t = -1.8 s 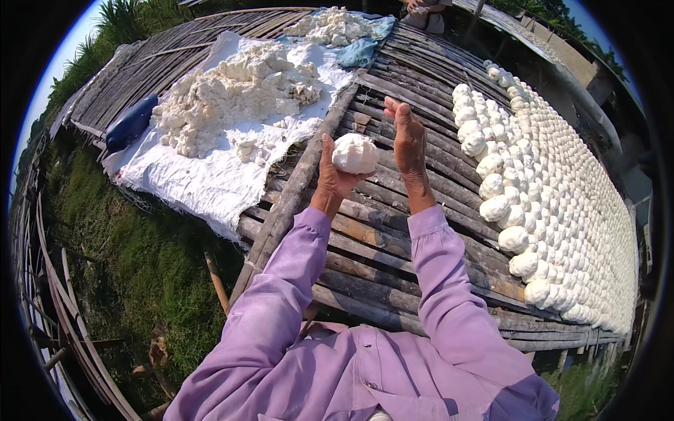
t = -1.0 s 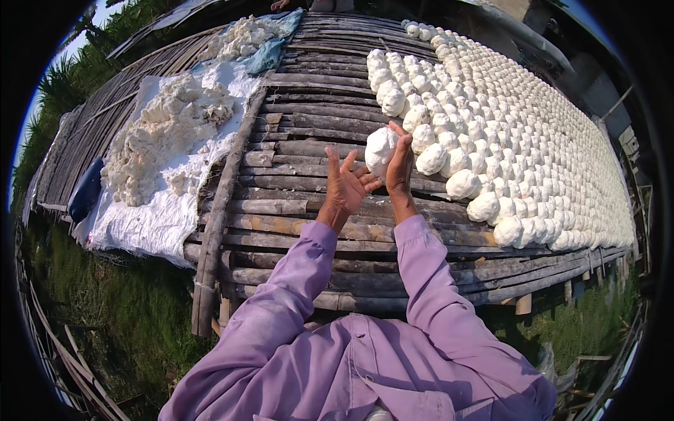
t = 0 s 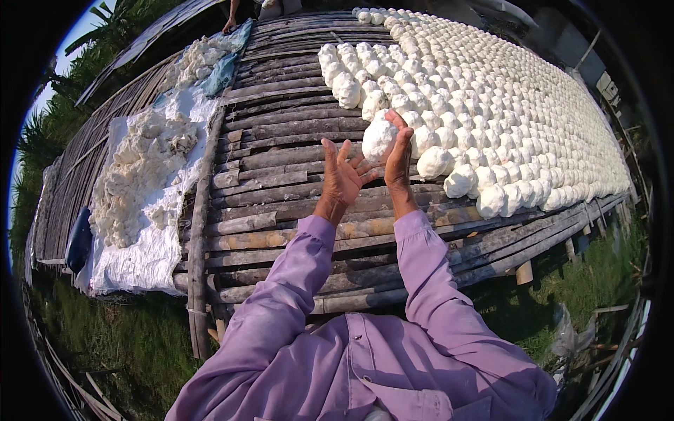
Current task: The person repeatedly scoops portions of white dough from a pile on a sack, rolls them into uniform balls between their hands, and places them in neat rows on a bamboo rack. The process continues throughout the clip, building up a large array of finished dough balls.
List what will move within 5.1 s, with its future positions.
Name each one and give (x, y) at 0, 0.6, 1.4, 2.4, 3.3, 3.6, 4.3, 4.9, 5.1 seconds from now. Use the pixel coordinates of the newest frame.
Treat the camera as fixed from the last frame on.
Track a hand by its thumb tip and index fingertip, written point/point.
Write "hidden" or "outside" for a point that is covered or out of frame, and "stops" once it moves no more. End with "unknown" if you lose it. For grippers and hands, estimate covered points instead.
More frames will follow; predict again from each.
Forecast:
white dough ball: (380, 140) (380, 146) (426, 189) (472, 200) stops
white dough ball: hidden hidden hidden hidden hidden (150, 177) (157, 208) (147, 202) (137, 230)
left hand: (322, 139)/(365, 140) (337, 128)/(375, 126) (383, 162)/(427, 179) (199, 203)/(200, 192) (189, 266)/(185, 260) (185, 267)/(178, 262) (181, 264)/(176, 261) (154, 251)/(159, 248) (122, 237)/(138, 222)
right hand: (409, 126)/(380, 117) (423, 128)/(395, 119) (451, 169)/(437, 159) (346, 161)/(355, 150) (142, 198)/(154, 181) (146, 202)/(153, 191) (151, 224)/(152, 206) (138, 184)/(141, 190) (127, 228)/(134, 217)

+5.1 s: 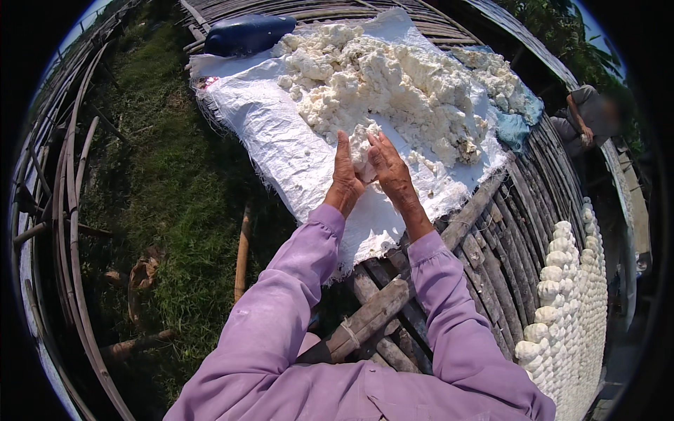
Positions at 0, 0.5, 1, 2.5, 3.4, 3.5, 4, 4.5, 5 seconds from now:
white dough ball: (361, 151) (377, 158) (388, 168) (549, 363) (537, 373) (545, 379) (548, 382) (550, 381) (529, 383)
left hand: (339, 130)/(360, 134) (352, 126)/(373, 128) (359, 133)/(392, 140) (524, 293)/(524, 302) (535, 335)/(530, 339) (529, 324)/(523, 332) (532, 329)/(525, 336) (540, 331)/(535, 339) (521, 341)/(516, 354)
right hand: (369, 144)/(373, 135) (382, 120)/(388, 107) (414, 128)/(411, 115) (556, 339)/(548, 319) (546, 348)/(531, 339) (550, 369)/(546, 345) (552, 374)/(550, 348) (554, 373)/(552, 349) (528, 377)/(532, 362)

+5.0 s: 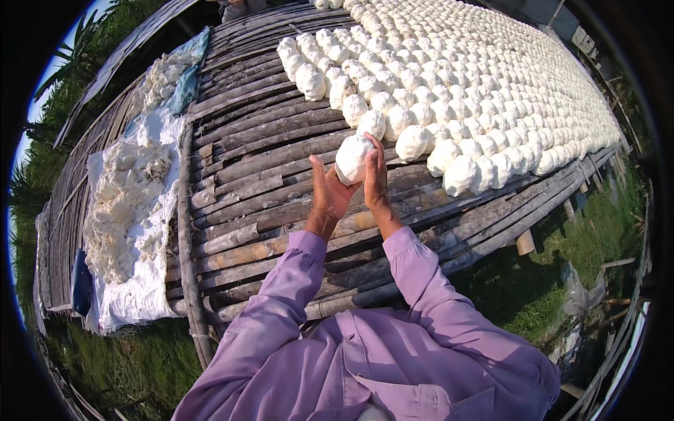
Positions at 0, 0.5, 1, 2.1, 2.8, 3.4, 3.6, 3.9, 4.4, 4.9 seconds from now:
white dough ball: (354, 159) (390, 145) stops
white dough ball: hidden hidden hidden hidden (146, 253) (125, 258) (129, 253) (128, 256) (137, 254) (128, 259)
left hand: (308, 156)/(351, 154) (266, 166)/(283, 160) (179, 274)/(164, 266) (189, 294)/(175, 280) (183, 284)/(174, 277) (115, 272)/(128, 250) (116, 270)/(126, 248) (118, 274)/(129, 250) (122, 268)/(128, 249) (114, 264)/(122, 240)
right hand: (372, 148)/(369, 133) (388, 153)/(412, 139) (259, 150)/(267, 134) (109, 233)/(109, 223) (151, 266)/(147, 252) (110, 259)/(120, 249) (95, 249)/(101, 238) (114, 250)/(119, 241) (123, 232)/(133, 234) (106, 248)/(110, 240)

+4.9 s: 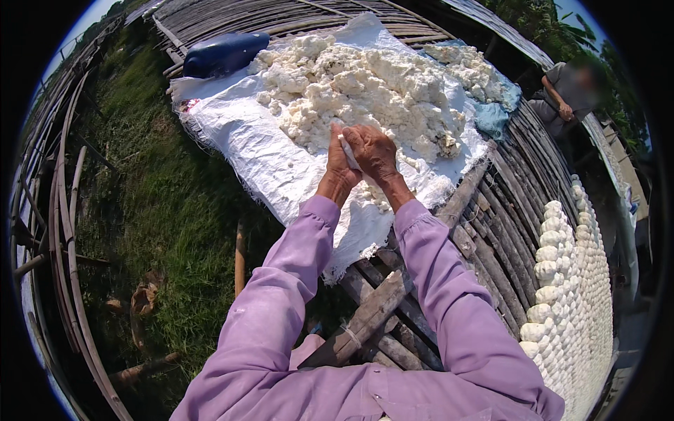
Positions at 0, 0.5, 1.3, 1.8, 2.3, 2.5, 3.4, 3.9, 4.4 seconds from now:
white dough ball: (351, 152) (369, 155) (401, 178) (475, 251) (529, 325) (559, 363) (541, 372) (542, 376) (549, 379)
left hand: (327, 125)/(364, 128) (339, 131)/(369, 135) (363, 140)/(389, 148) (441, 193)/(457, 201) (505, 262)/(511, 270) (512, 280)/(516, 297) (528, 319)/(523, 325) (527, 318)/(524, 330) (537, 324)/(533, 332)
right hand: (363, 116)/(364, 113) (369, 123)/(370, 121) (407, 148)/(403, 139) (494, 215)/(483, 197) (544, 290)/(534, 276) (552, 320)/(540, 301) (546, 339)/(534, 325) (550, 348)/(536, 330) (550, 346)/(539, 329)

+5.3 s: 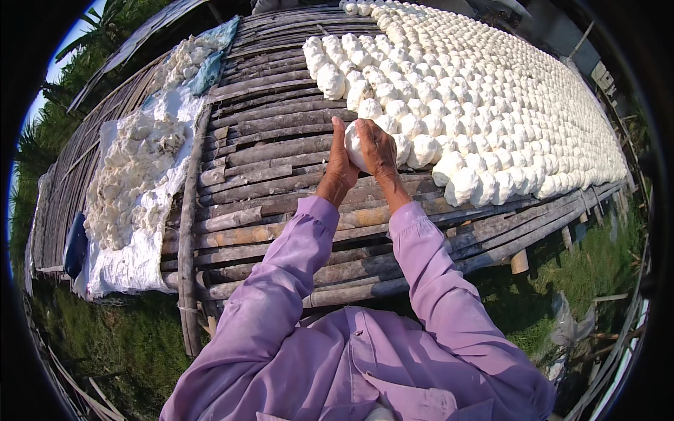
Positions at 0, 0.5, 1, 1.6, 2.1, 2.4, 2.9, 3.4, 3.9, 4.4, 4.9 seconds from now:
white dough ball: (359, 145) (384, 138) (427, 180) (430, 172) stops
white dough ball: hidden hidden hidden hidden hidden hidden (161, 180) (148, 217) (144, 212) (148, 204) (131, 215)
left hand: (325, 123)/(364, 126) (329, 122)/(364, 125) (348, 159)/(360, 161) (185, 236)/(173, 222) (177, 259)/(172, 249) (176, 262)/(172, 254) (174, 262)/(169, 252) (176, 263)/(168, 251) (177, 265)/(170, 252) (134, 246)/(144, 236) (114, 236)/(135, 220)
right hand: (372, 113)/(366, 117) (407, 119)/(389, 118) (418, 180)/(445, 177) (215, 190)/(216, 183) (133, 185)/(137, 161) (140, 190)/(144, 169) (151, 187)/(153, 174) (153, 230)/(146, 223) (128, 214)/(134, 200) (131, 206)/(139, 195) (118, 203)/(123, 208)

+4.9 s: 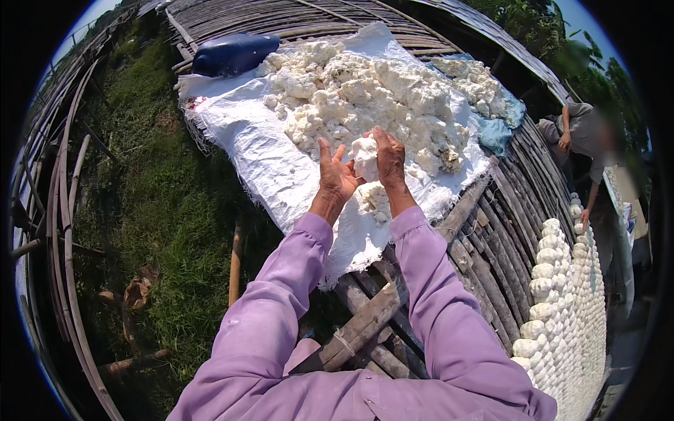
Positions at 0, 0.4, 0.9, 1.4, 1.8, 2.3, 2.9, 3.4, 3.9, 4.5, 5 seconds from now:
white dough ball: (366, 158) (361, 166) (383, 176) (457, 250) (495, 305) (506, 341) (513, 368) (515, 373) (518, 377) (517, 396) (503, 407)
left hand: (322, 137)/(344, 149) (336, 139)/(361, 144) (365, 146)/(385, 151) (450, 217)/(462, 221) (492, 278)/(504, 290) (513, 320)/(513, 326) (524, 349)/(520, 354) (524, 352)/(519, 356) (526, 358)/(522, 364) (525, 368)/(516, 379) (514, 377)/(502, 375)
right hand: (377, 131)/(365, 136) (375, 136)/(376, 134) (406, 143)/(402, 132) (506, 236)/(498, 223) (551, 316)/(544, 296) (545, 359)/(540, 341) (535, 370)/(530, 360) (540, 384)/(538, 369) (537, 384)/(531, 373) (530, 404)/(530, 387) (499, 403)/(512, 413)

